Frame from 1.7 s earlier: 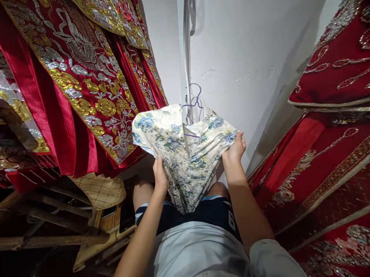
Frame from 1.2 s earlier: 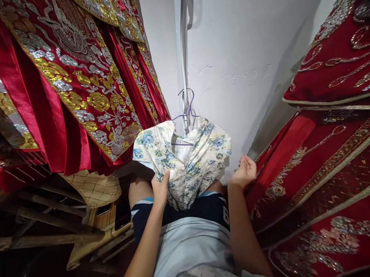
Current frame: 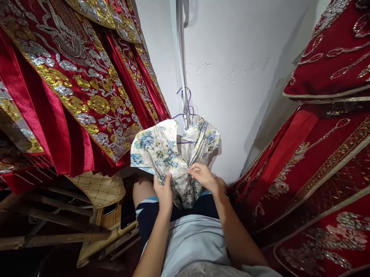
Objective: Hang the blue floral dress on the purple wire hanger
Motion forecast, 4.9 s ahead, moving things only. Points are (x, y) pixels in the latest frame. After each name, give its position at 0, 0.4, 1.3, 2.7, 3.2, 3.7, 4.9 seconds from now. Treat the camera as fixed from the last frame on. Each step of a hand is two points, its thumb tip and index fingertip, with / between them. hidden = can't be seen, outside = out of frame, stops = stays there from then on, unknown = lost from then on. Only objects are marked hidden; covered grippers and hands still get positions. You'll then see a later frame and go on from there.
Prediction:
blue floral dress: (178, 158) (185, 158) (187, 160) (190, 177) (194, 180) (203, 191) (190, 168)
left hand: (169, 172)/(161, 169) (188, 175)/(188, 174) (185, 146)/(185, 139) (173, 154)/(175, 157) (182, 160)/(195, 158) (168, 191)/(167, 187) (156, 139)/(160, 134)
right hand: (188, 171)/(189, 174) (186, 176)/(189, 177) (192, 127)/(193, 131) (190, 172)/(193, 176) unknown

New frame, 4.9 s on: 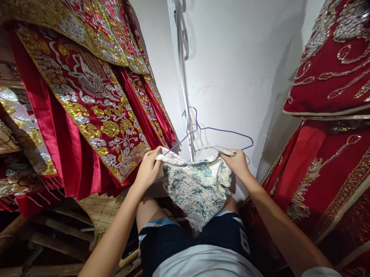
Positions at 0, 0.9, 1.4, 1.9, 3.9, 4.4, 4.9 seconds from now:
blue floral dress: (197, 187) (206, 179) (200, 178) (195, 177) (180, 177) (181, 177) (188, 171)
purple wire hanger: (201, 140) (197, 138) (192, 139) (186, 141) stops
left hand: (162, 157)/(166, 152) (165, 147)/(169, 147) unknown
right hand: (220, 154)/(228, 160) (241, 144)/(236, 139) unknown

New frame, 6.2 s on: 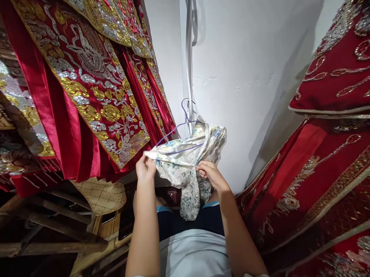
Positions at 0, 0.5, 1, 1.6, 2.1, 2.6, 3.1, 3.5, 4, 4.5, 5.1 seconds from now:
blue floral dress: (188, 163) (197, 185) (202, 200) (199, 194) (183, 181) (186, 182) (188, 181) (189, 173) (193, 170) (192, 170) (160, 203)
purple wire hanger: (185, 135) (185, 135) (185, 135) (185, 135) (185, 135) (185, 135) (199, 131) (190, 131) (191, 126) (194, 130) (145, 163)
left hand: (146, 150)/(147, 151) (198, 170)/(199, 172) unknown
right hand: (197, 167)/(200, 171) (199, 166)/(197, 175) (205, 189)/(198, 185) (205, 171)/(198, 173) (203, 148)/(206, 153) (204, 149)/(210, 154) (206, 149)/(206, 148) (218, 135)/(217, 135) (213, 136)/(211, 138) (239, 136)/(229, 136) (189, 198)/(174, 179)

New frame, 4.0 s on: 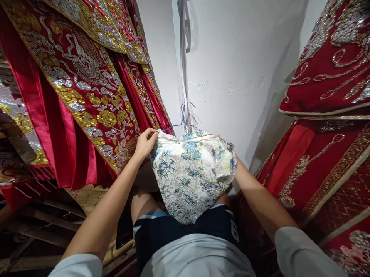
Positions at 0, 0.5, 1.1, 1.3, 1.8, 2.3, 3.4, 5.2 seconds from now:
blue floral dress: (191, 173) (190, 173) (158, 208) (155, 217) (163, 217) (162, 215) (189, 169) (185, 170)
purple wire hanger: (186, 131) (190, 134) (141, 168) (144, 189) (158, 190) (175, 181) (196, 129) (189, 137)
left hand: (158, 134)/(159, 136) (161, 135)/(160, 134) (156, 136)/(156, 132) (180, 150)/(171, 129) (170, 147)/(165, 142) (189, 145)/(204, 153) (155, 154)/(168, 151) (190, 192)/(185, 184)
right hand: (210, 139)/(207, 140) (234, 138)/(225, 139) (187, 202)/(172, 184) (201, 157)/(198, 156) (232, 172)/(229, 182) (210, 170)/(202, 163) (230, 139)/(229, 140) (188, 188)/(191, 194)

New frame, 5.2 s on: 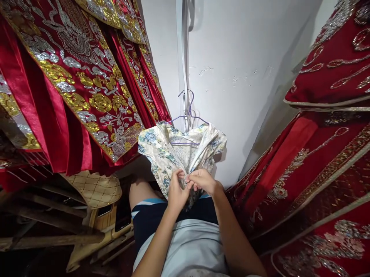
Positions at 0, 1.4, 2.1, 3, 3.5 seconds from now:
blue floral dress: (183, 160) (182, 158) (192, 189) (180, 176) (188, 175)
purple wire hanger: (185, 127) (185, 127) (185, 127) (185, 127) (200, 127)
right hand: (185, 177)/(188, 183) (192, 163)/(192, 168) (196, 160)/(185, 166) (197, 139)/(200, 146) (207, 144)/(211, 152)

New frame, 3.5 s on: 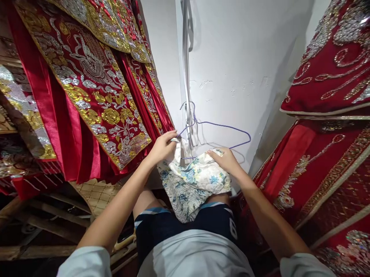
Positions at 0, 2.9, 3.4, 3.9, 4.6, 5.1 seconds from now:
blue floral dress: (191, 183) (184, 171) (177, 167) (183, 166) (186, 167) (184, 169)
purple wire hanger: (201, 136) (187, 133) stops
right hand: (209, 152)/(214, 159) (199, 175)/(199, 184) (186, 189)/(192, 197) (187, 188)/(189, 192) (186, 134)/(185, 137) (188, 146)/(188, 149)

